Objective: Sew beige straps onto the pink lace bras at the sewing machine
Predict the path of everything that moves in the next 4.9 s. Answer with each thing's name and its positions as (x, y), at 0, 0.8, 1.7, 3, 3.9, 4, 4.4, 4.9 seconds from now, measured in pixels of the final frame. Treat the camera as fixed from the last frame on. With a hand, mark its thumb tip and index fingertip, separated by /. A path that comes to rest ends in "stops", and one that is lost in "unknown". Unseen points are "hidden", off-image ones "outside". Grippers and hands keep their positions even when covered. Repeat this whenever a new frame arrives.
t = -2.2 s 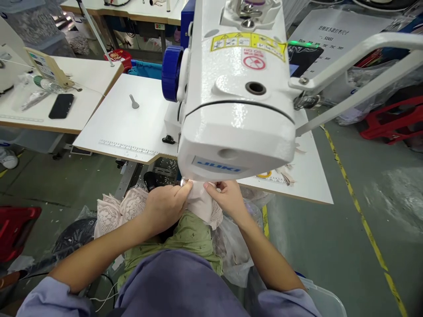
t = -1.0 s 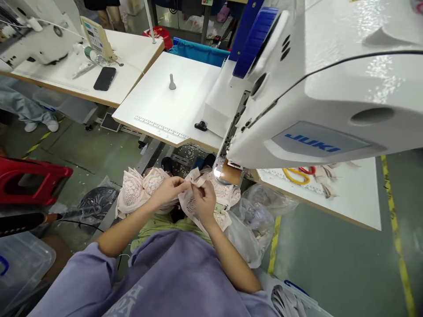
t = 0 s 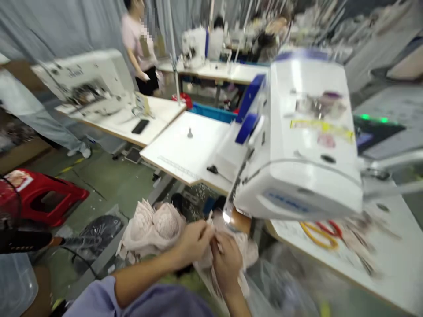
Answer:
pink lace bra: (225, 247) (216, 241) (223, 252) (222, 246) (222, 246) (220, 244) (232, 263) (252, 238)
red and yellow scissors: (319, 231) (303, 220) (255, 293) (230, 257) (298, 208) (315, 217) stops
left hand: (210, 225)/(206, 236) (202, 226)/(198, 238) (214, 224)/(212, 235) (215, 227)/(212, 236) (206, 216)/(212, 220) (204, 216)/(207, 220) (239, 244)/(230, 252) (234, 222)/(235, 219)
right hand: (211, 236)/(207, 231) (312, 220)/(305, 210) (252, 305)/(254, 278) (225, 264)/(227, 246) (292, 211)/(289, 207) (279, 220)/(275, 216) (249, 243)/(231, 233) (255, 207)/(255, 207)

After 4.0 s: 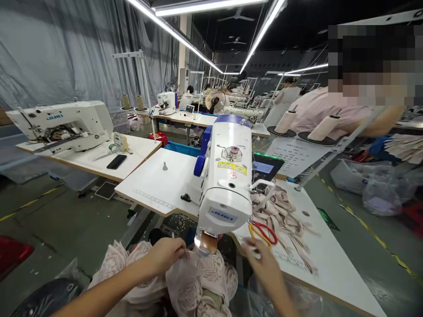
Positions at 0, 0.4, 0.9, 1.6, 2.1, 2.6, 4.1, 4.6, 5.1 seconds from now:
pink lace bra: (198, 280) (208, 298) (224, 266) (224, 260) (221, 256) (218, 256) (212, 282) (206, 304) (220, 283)
left hand: (182, 251)/(185, 255) (212, 273)/(206, 286) (207, 252)/(210, 249) (207, 244)/(207, 241) stops
right hand: (244, 243)/(242, 241) (221, 270)/(207, 265) (223, 234)/(224, 234) (220, 227)/(221, 231) (218, 226)/(221, 232) (219, 227)/(219, 227) outside outside/(220, 286) (228, 315)/(227, 312)

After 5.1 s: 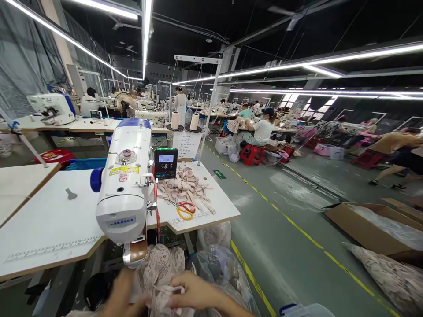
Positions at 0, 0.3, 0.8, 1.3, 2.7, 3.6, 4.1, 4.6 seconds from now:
pink lace bra: (161, 286) (160, 306) outside outside outside (141, 296) (142, 288) (143, 284)
beige strap: hidden hidden (180, 184) (188, 200) (163, 278) (146, 260) (147, 256) (150, 255)
left hand: (142, 294)/(144, 270) (164, 300)/outside (156, 292)/outside (145, 283)/(136, 311) (143, 302)/outside (134, 271)/(142, 260) (138, 267)/(146, 257) (138, 260)/(145, 252)
right hand: (170, 310)/(172, 307) (178, 229)/(179, 233) (177, 181)/(181, 185) (188, 189)/(193, 195) (161, 280)/(162, 289) (148, 236)/(151, 233) (144, 234)/(146, 230) unknown

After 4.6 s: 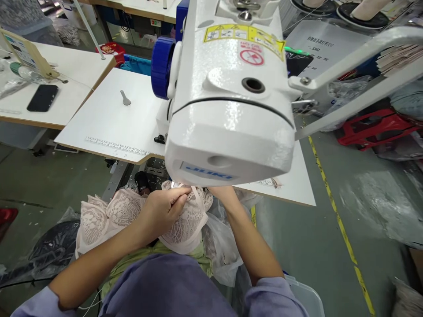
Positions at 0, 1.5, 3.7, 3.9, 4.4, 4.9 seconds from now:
pink lace bra: (186, 218) (191, 206) (196, 203) (190, 202) (182, 205) (182, 202)
beige strap: (198, 196) (191, 187) hidden (190, 187) (185, 188) (184, 189)
left hand: (185, 196)/(192, 189) (176, 198)/(182, 193) (186, 206)/(191, 188) (175, 194)/(171, 175) (164, 183)/(166, 185) (163, 186)/(164, 186)

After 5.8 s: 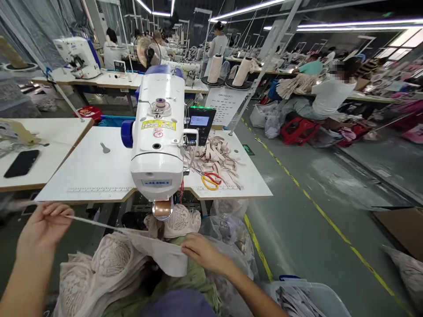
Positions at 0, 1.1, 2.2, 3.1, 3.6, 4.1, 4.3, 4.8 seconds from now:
pink lace bra: (167, 247) (170, 240) (163, 235) (157, 231) (160, 232) (160, 228) (163, 230) (168, 229)
beige strap: (89, 222) (163, 225) (172, 251) (164, 240) (167, 242) (168, 236) (173, 239) (175, 237)
left hand: (56, 202)/(46, 210) (158, 238)/(156, 238) (162, 253)/(160, 262) (160, 240)/(162, 243) (161, 245)/(162, 249) (160, 239)/(157, 248) (164, 242)/(163, 249) (168, 241)/(164, 251)
right hand: (181, 250)/(182, 256) (170, 226)/(172, 229) (171, 251)/(172, 248) (165, 240)/(164, 240) (168, 244)/(165, 248) (175, 237)/(173, 235) (177, 241)/(178, 237) (174, 243)/(174, 241)

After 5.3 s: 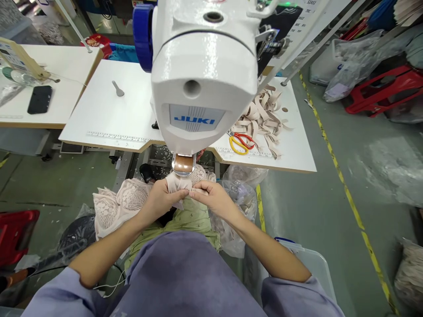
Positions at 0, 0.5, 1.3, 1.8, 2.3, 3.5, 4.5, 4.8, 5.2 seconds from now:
pink lace bra: (185, 182) (181, 197) (175, 169) (177, 169) (174, 167) (176, 167) (176, 166) (174, 168) (182, 188)
beige strap: (192, 189) (198, 183) (194, 167) (195, 165) (192, 165) hidden hidden hidden (196, 181)
left hand: (190, 190)/(184, 195) (134, 195)/(155, 163) (173, 185)/(184, 169) (178, 185)/(187, 165) (175, 185)/(186, 167) (183, 179)/(183, 164) (184, 180)/(185, 160) (181, 182)/(178, 158) (200, 218)/(191, 187)
right hand: (190, 193)/(191, 195) (191, 187)/(188, 187) (190, 166)/(185, 163) (191, 163)/(187, 165) (198, 167)/(187, 167) unknown

